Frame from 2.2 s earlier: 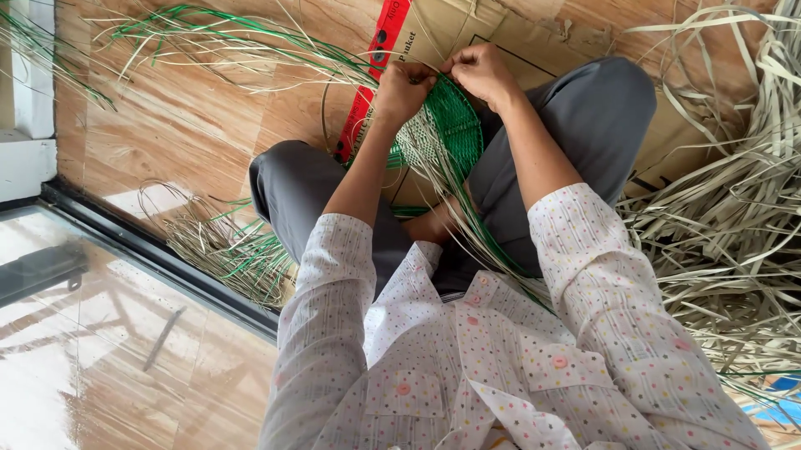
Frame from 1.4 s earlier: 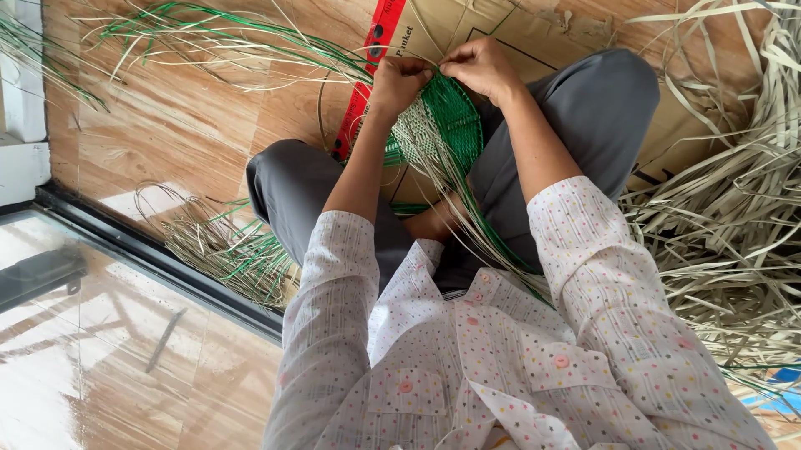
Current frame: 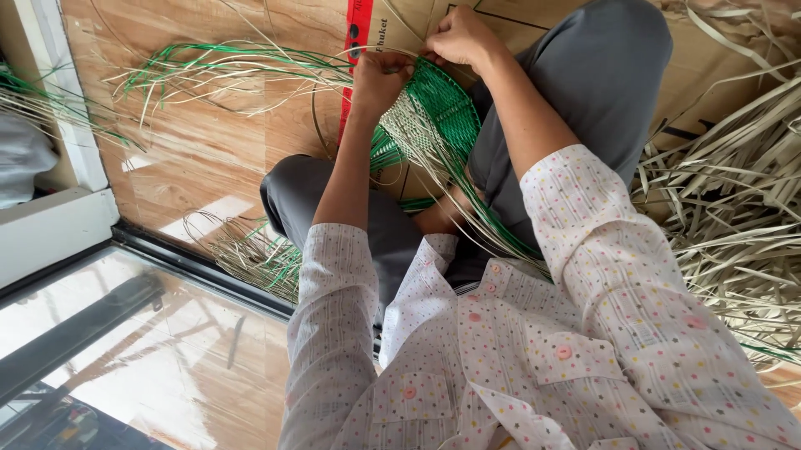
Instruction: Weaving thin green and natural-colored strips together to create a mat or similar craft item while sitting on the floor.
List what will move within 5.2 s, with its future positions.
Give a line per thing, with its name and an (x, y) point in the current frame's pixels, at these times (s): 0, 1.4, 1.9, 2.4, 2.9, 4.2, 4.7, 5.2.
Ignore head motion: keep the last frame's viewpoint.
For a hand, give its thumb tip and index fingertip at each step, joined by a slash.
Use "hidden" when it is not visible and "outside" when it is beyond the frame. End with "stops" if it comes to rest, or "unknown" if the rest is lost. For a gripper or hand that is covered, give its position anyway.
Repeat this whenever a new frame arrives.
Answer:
left hand: (408, 72)/(409, 65) (420, 76)/(421, 66) (420, 83)/(420, 73) (414, 85)/(415, 77) (387, 115)/(387, 106) (407, 67)/(404, 51) (425, 71)/(426, 68) (403, 90)/(409, 79)
right hand: (427, 49)/(424, 52) (445, 68)/(427, 64) (442, 75)/(428, 71) (433, 75)/(422, 62) (436, 72)/(429, 56) (422, 51)/(434, 53) (427, 45)/(426, 51) (431, 61)/(426, 61)

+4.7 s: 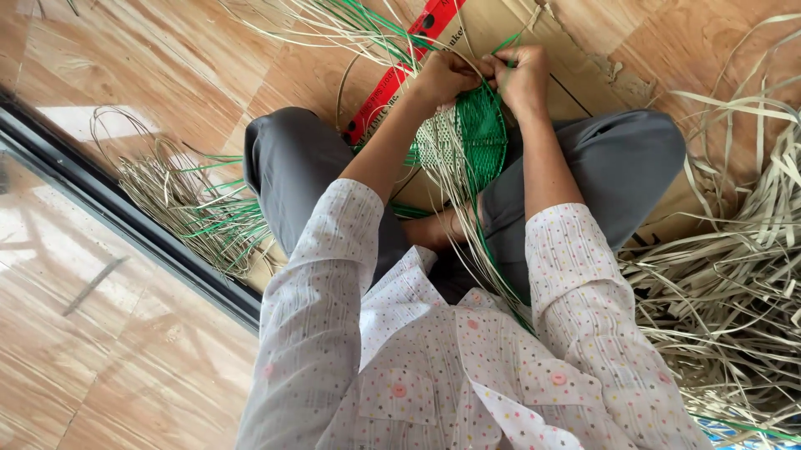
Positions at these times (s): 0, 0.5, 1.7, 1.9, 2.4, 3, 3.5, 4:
green and natural woven mat with loose strands: (459, 132) (463, 135) (467, 134) (472, 135) (474, 138) (466, 138) (478, 138) (473, 141)
left hand: (475, 81)/(476, 79) (461, 87)/(471, 80) (459, 87)/(473, 83) (460, 85)/(474, 81) (461, 82)/(470, 71) (491, 77)/(474, 73) (498, 73)/(493, 74) (488, 80)/(500, 80)
right hand: (490, 61)/(486, 65) (491, 75)/(486, 73) (495, 85)/(491, 79) (494, 94)/(493, 82) (497, 99)/(495, 86) (497, 100)/(495, 94) stops

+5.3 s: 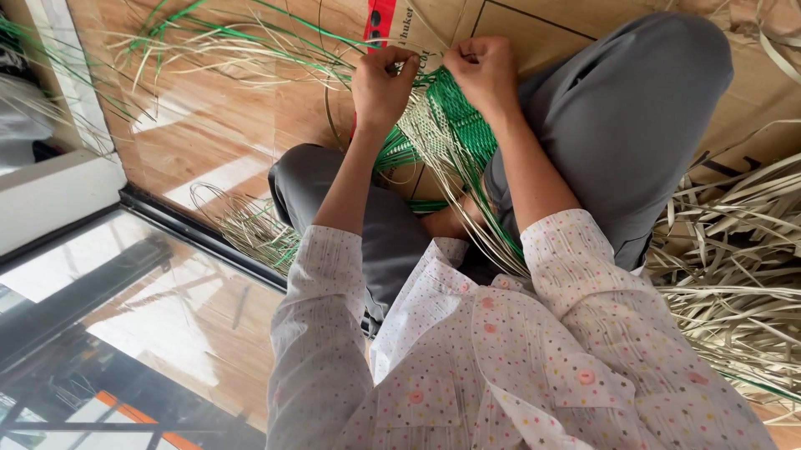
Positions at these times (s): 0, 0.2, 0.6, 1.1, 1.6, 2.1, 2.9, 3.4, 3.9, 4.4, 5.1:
green and natural woven mat with loose strands: (438, 122) (446, 117) (448, 122) (443, 121) (451, 130) (453, 122) (452, 107) (449, 114) stops
left hand: (414, 62)/(413, 61) (415, 64)/(424, 58) (421, 73)/(432, 58) (435, 62)/(433, 63) (439, 61)/(433, 68) (440, 62)/(437, 59) (446, 60)/(449, 58) (444, 61)/(446, 57) (444, 68)/(446, 64) stops
right hand: (450, 56)/(449, 59) (457, 53)/(452, 53) (455, 56)/(448, 47) (454, 58)/(449, 51) (455, 58)/(450, 53) (454, 55)/(455, 54) (460, 59)/(451, 43) (456, 58)/(449, 48) (459, 66)/(452, 51) (537, 5)/outside (457, 63)/(454, 53)

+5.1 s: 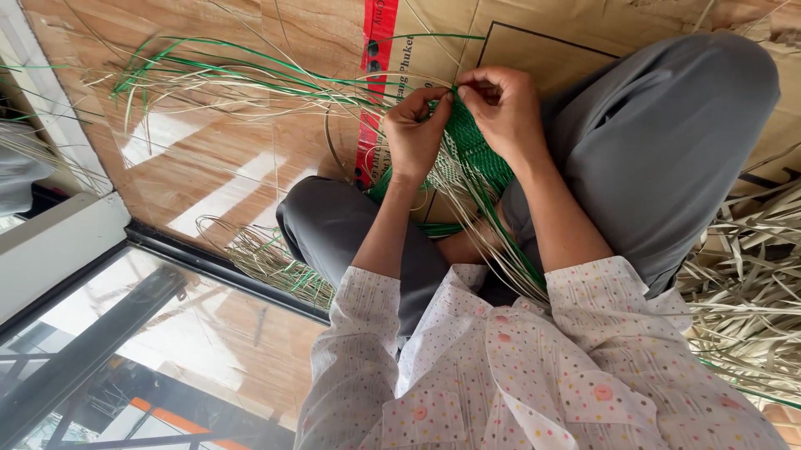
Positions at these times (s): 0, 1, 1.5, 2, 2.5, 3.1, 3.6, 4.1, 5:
green and natural woven mat with loose strands: (457, 150) (457, 143) (435, 152) (425, 150) (448, 138) (445, 143) (446, 141) (441, 139) (429, 146)
left hand: (446, 100)/(449, 97) (448, 84)/(448, 80) (429, 57)/(437, 60) (341, 44)/(360, 51) (424, 75)/(432, 58) (438, 76)/(446, 73) (435, 77)/(442, 76) (427, 81)/(429, 82) (378, 13)/(393, 30)
right hand: (461, 96)/(457, 86) (467, 72)/(463, 61) (439, 83)/(443, 77) (450, 57)/(451, 54) (447, 49)/(450, 47) (459, 49)/(464, 43) (451, 76)/(442, 62) (454, 77)/(443, 63) (449, 57)/(453, 55)

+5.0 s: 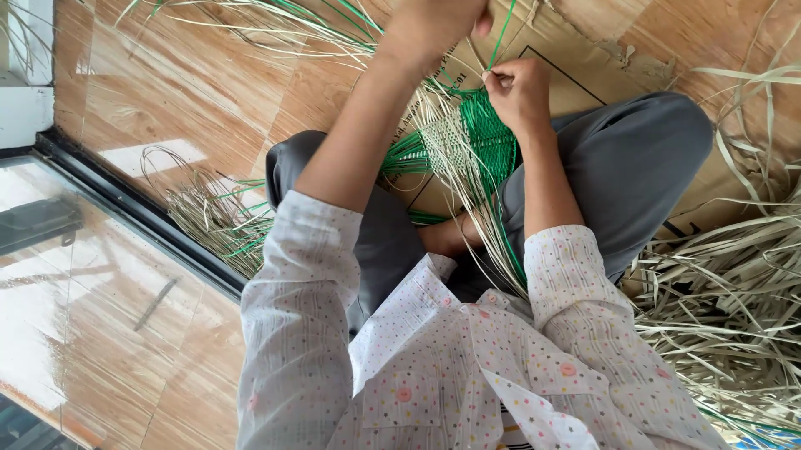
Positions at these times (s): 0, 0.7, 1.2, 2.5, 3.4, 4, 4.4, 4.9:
green and natural woven mat with loose strands: (461, 138) (473, 148) (469, 146) (469, 144) (470, 147) (471, 145) (469, 144) (476, 148)
left hand: (487, 6)/(490, 24) (472, 87)/(475, 80) (480, 86)/(485, 86) (465, 70)/(474, 69) (471, 83)/(479, 75) (478, 88)/(483, 84) (474, 89)/(476, 85) (462, 118)/(467, 118)

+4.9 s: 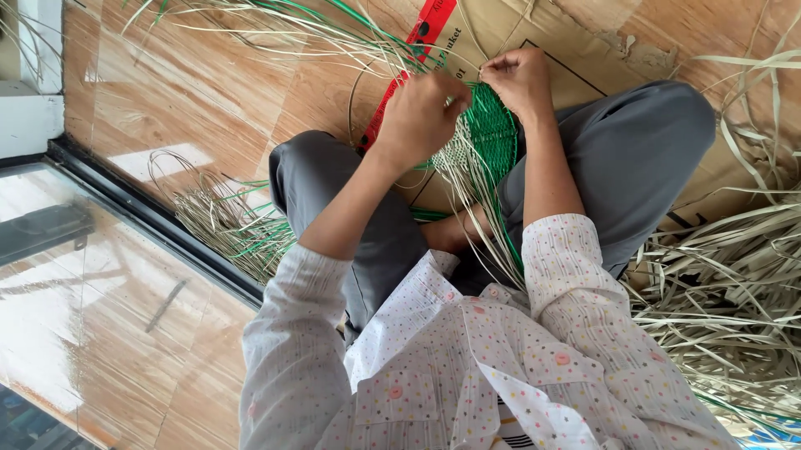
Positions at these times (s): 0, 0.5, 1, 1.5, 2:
green and natural woven mat with loose strands: (471, 140) (465, 135) (452, 146) (451, 147) (458, 143)
left hand: (456, 110)/(461, 110) (369, 177)/(368, 179) (369, 163)/(373, 165) (348, 154)/(354, 158) (422, 143)/(426, 127)
right hand: (486, 72)/(483, 70) (459, 85)/(463, 63) (428, 107)/(423, 102) (422, 120)/(423, 118) (430, 119)/(433, 121)

